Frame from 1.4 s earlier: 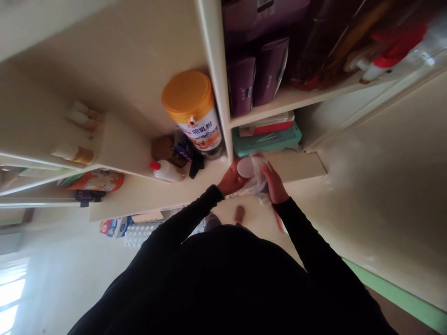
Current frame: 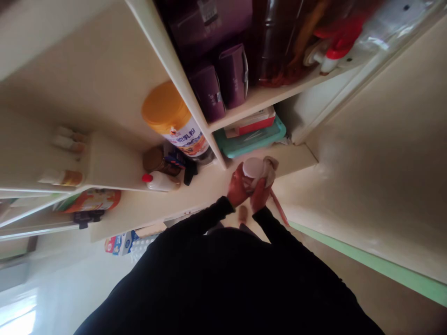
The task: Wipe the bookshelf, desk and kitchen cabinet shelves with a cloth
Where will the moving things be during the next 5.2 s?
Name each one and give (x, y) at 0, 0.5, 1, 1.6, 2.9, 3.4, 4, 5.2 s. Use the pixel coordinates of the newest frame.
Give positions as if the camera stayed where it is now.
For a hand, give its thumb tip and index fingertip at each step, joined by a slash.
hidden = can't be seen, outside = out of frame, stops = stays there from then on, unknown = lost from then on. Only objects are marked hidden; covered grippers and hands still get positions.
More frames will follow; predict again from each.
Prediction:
small clear jar with white lid: (251, 173) (258, 165) (258, 164) (257, 165) hidden (235, 138) stops
light gray cloth: (269, 172) (276, 167) (263, 181) (273, 169) (255, 153) (246, 154) (261, 143) (281, 125)
left hand: (258, 186)/(244, 163) (262, 175)/(253, 153) stops
right hand: (264, 175)/(269, 162) (269, 169)/(274, 157) (256, 188)/(262, 176) (265, 173)/(271, 162) (244, 155)/(253, 137) (239, 154)/(245, 139) (264, 142)/(261, 134) (280, 125)/(275, 119)

